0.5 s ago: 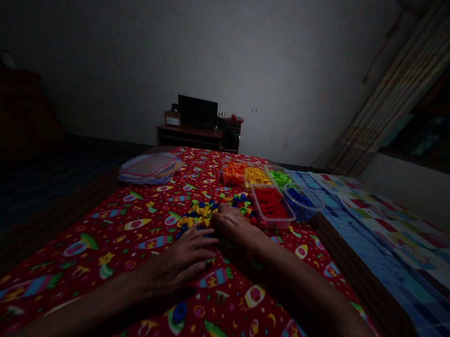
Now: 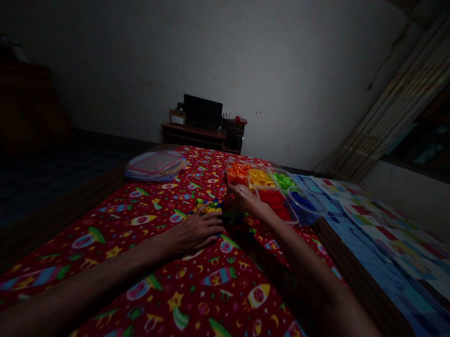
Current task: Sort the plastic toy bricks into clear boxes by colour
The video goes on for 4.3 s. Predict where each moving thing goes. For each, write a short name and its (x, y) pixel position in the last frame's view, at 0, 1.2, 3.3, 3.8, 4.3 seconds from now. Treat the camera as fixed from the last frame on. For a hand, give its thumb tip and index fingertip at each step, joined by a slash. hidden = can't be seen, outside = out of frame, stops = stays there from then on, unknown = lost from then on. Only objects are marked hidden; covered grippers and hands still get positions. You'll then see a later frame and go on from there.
pile of mixed toy bricks: (219, 213) (220, 216) (208, 212) (211, 210) (216, 215)
left hand: (216, 242)/(228, 239) (218, 203)/(215, 205) unknown
right hand: (230, 199)/(229, 198) (226, 194)/(224, 196) (222, 210)/(219, 195) (222, 224)/(216, 206) (246, 203)/(242, 202)

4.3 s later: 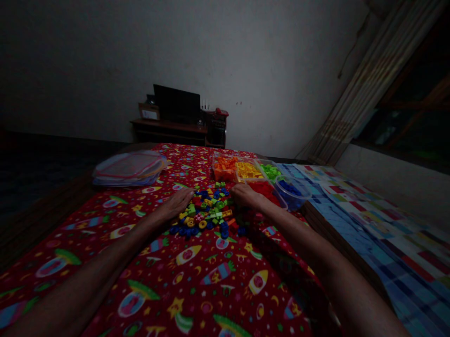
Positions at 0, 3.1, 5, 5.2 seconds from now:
left hand: (194, 193)/(196, 192) (180, 188)/(185, 194) (199, 199)/(202, 197) (197, 202)/(201, 200)

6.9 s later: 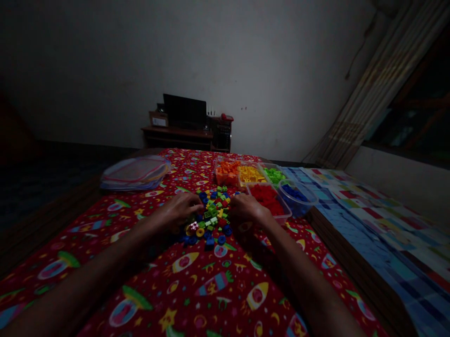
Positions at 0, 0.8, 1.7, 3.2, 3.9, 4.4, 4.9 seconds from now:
left hand: (204, 207)/(200, 211) (206, 195)/(203, 199) (202, 212)/(202, 214) (212, 198)/(207, 206) (194, 225)/(198, 227) (199, 209)/(205, 207) (205, 204)/(205, 202)
right hand: (232, 210)/(233, 211) (233, 190)/(231, 182) (223, 210)/(220, 212) (231, 190)/(228, 191) (231, 211)/(226, 216) (228, 216)/(224, 216) (227, 208)/(225, 206)

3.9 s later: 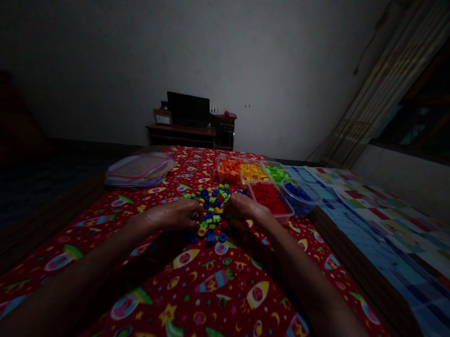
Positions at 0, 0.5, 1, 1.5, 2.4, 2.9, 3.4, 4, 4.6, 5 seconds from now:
green toy brick: hidden hidden hidden hidden hidden hidden hidden (221, 185) (222, 184) (264, 164)
left hand: (194, 222)/(199, 225) (200, 207)/(206, 205) (206, 202)/(206, 199) (214, 197)/(213, 192) (196, 194)/(198, 190) (200, 199)/(204, 194) (195, 192)/(200, 188) stops
right hand: (232, 210)/(227, 214) (229, 214)/(225, 214) (228, 206)/(226, 204) (227, 200)/(221, 195) (226, 197)/(226, 191) (231, 202)/(227, 201) (238, 203)/(232, 203) (225, 202)/(220, 204) (232, 195)/(224, 189) (266, 166)/(262, 161)

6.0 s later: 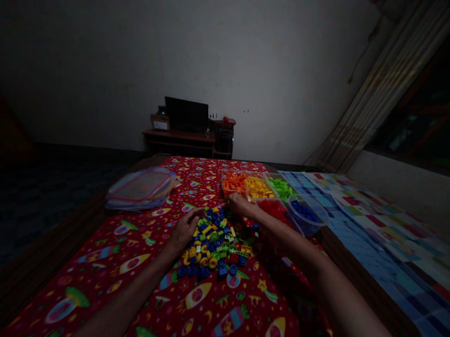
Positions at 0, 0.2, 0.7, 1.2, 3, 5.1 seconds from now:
green toy brick: (228, 203) (243, 193) (285, 185) hidden hidden hidden
left hand: (200, 217)/(204, 210) (201, 218)/(205, 210) (202, 218)/(206, 211) (207, 215)/(208, 205) (209, 224)/(210, 224) (212, 218)/(215, 212)
right hand: (231, 205)/(227, 206) (248, 197)/(241, 199) (287, 186)/(282, 186) (238, 214)/(232, 213) (237, 220)/(234, 220) (271, 180)/(267, 176)

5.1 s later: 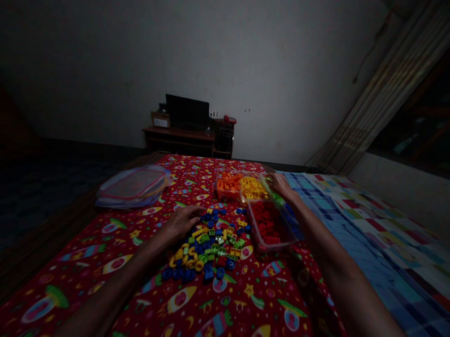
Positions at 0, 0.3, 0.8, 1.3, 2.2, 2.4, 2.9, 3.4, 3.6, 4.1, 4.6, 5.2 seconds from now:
yellow toy brick: hidden hidden hidden hidden hidden hidden (210, 218) (227, 205) (234, 200) (248, 188) hidden hidden
left hand: (203, 219)/(206, 212) (197, 212)/(199, 209) (185, 214)/(189, 214) (185, 214)/(188, 214) (182, 233)/(185, 230) (192, 226)/(196, 224) (208, 214)/(209, 208) (210, 212)/(210, 205) (215, 215)/(212, 204) (198, 205)/(201, 203) (198, 219)/(203, 217) (203, 215)/(203, 216)
right hand: (266, 181)/(262, 177) (229, 199)/(225, 203) (216, 215)/(209, 215) (225, 215)/(227, 215) (231, 221)/(224, 212) (229, 222)/(221, 209) (215, 227)/(206, 217) (206, 223)/(201, 210) (211, 221)/(206, 220) (251, 188)/(246, 190) (215, 216)/(212, 215) (236, 224)/(233, 221)

